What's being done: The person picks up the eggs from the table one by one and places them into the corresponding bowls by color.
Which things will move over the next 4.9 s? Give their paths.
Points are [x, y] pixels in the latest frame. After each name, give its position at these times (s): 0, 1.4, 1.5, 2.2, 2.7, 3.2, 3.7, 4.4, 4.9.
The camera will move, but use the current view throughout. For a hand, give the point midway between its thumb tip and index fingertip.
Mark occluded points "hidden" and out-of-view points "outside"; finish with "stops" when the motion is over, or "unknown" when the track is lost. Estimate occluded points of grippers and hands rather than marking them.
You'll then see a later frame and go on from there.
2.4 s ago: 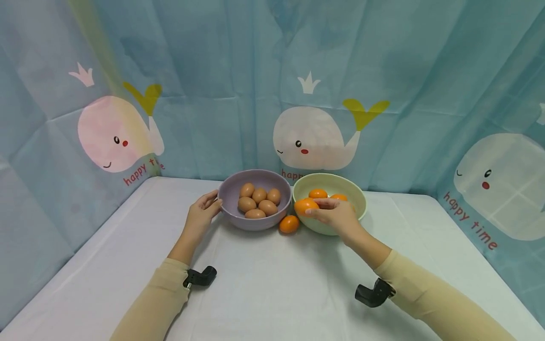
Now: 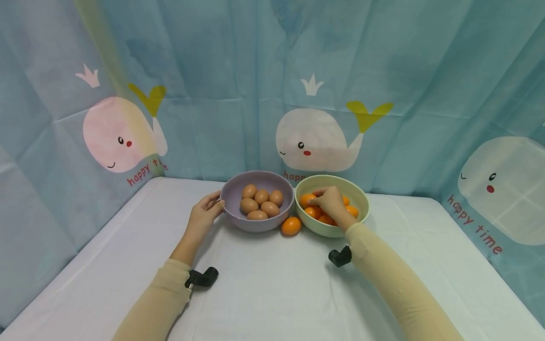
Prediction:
orange egg: [291, 226] [291, 226] [291, 226] [291, 226] [291, 226] [286, 232] [285, 236] [309, 206] [314, 193]
right hand: [304, 198] [294, 221] [293, 224] [289, 234] [287, 233] [282, 235] [281, 236] [307, 205] [309, 192]

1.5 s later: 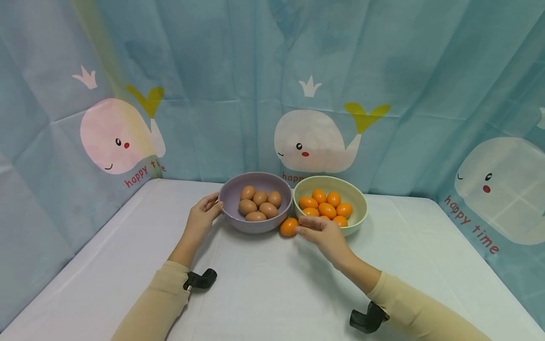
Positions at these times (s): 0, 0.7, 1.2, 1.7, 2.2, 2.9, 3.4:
orange egg: [290, 227] [290, 227] [290, 227] [285, 232] [284, 237] [307, 206] [312, 194]
right hand: [292, 225] [288, 235] [286, 234] [281, 236] [280, 237] [305, 206] [308, 193]

